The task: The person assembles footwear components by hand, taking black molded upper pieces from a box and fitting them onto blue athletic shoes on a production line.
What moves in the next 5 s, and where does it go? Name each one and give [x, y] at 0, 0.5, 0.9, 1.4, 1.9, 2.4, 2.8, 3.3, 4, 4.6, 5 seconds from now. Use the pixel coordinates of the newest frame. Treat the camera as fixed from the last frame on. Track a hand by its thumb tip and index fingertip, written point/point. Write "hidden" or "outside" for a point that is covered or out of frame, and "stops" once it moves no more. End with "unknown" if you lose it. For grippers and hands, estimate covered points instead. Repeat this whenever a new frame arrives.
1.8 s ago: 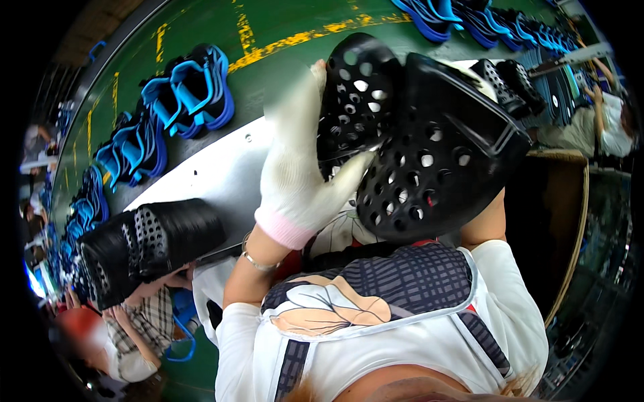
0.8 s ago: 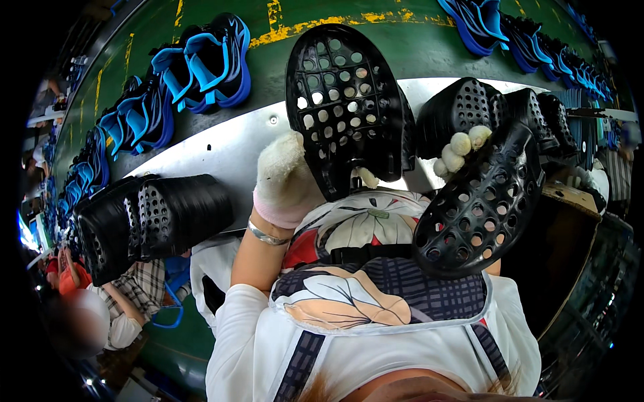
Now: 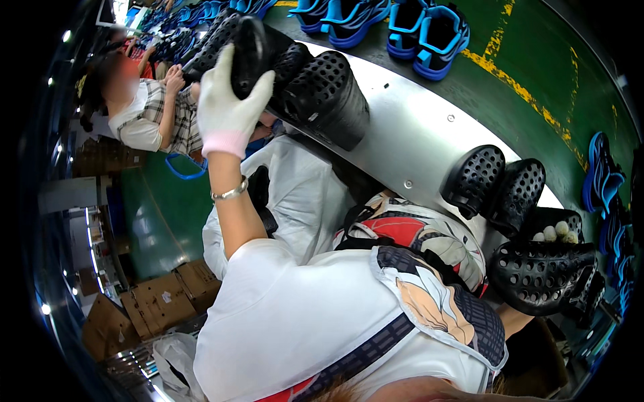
black perforated molded shoe piece: [250, 55] [280, 68] [286, 65] stops
black perforated molded shoe piece: [541, 276] [539, 274] [540, 260] [539, 254] [542, 237] [549, 201] [539, 176] stops
black perforated molded shoe piece: [475, 179] [475, 179] [475, 179] [475, 179] [475, 179] [483, 177] [491, 148] [529, 169] [534, 180] [516, 173] [488, 180]
left hand: [271, 76]/[233, 45] [260, 75]/[253, 62] [256, 98]/[262, 70] [221, 83]/[229, 59] [301, 110]/[303, 75] [508, 198]/[496, 216] [498, 131]/[517, 130] [533, 203]/[544, 178] [524, 162]/[526, 109] [519, 146]/[522, 124] [507, 145]/[510, 151]
right hand: [571, 254]/[567, 246] [572, 252]/[566, 235] [569, 239]/[561, 218] [565, 225]/[555, 202] [569, 223]/[561, 198] [576, 239]/[594, 210] [502, 217]/[532, 175] [516, 217]/[548, 184] [540, 218]/[514, 212] [524, 222]/[545, 198] [490, 233]/[516, 201]

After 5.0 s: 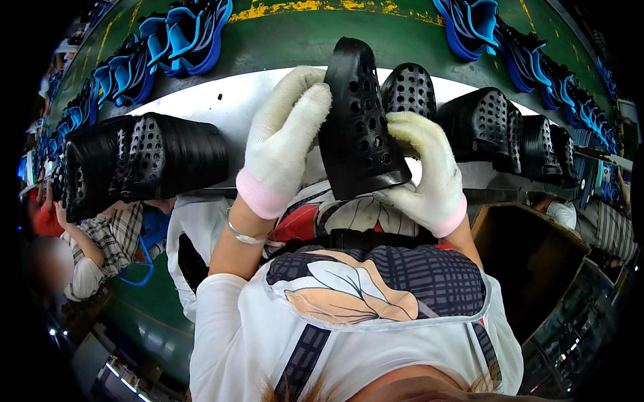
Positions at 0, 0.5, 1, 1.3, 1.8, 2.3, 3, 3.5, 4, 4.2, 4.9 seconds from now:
black perforated molded shoe piece: [410, 95] [424, 140] [468, 101] [467, 100] [468, 116] [462, 128] [421, 90] [415, 99] [408, 107] stops
black perforated molded shoe piece: [359, 119] [334, 104] [326, 112] [329, 114] [331, 124] [354, 124] [363, 149] [394, 117] [112, 179] [57, 244] [409, 107]
left hand: [322, 86]/[340, 86] [278, 70]/[303, 66] [270, 78]/[302, 61] [277, 76]/[303, 62] [274, 83]/[303, 68] [299, 79]/[334, 71] [344, 121]/[364, 94] [386, 191]/[363, 109] [118, 219]/[91, 191] [63, 274]/[57, 247] [388, 146]/[378, 87]
right hand: [385, 179]/[390, 130] [448, 211]/[456, 141] [524, 150]/[482, 103] [523, 149]/[482, 104] [525, 168]/[480, 108] [491, 185]/[464, 122] [411, 157]/[426, 95] [453, 106]/[431, 79] [420, 137]/[403, 124] [415, 142]/[398, 134] [493, 159]/[485, 147]

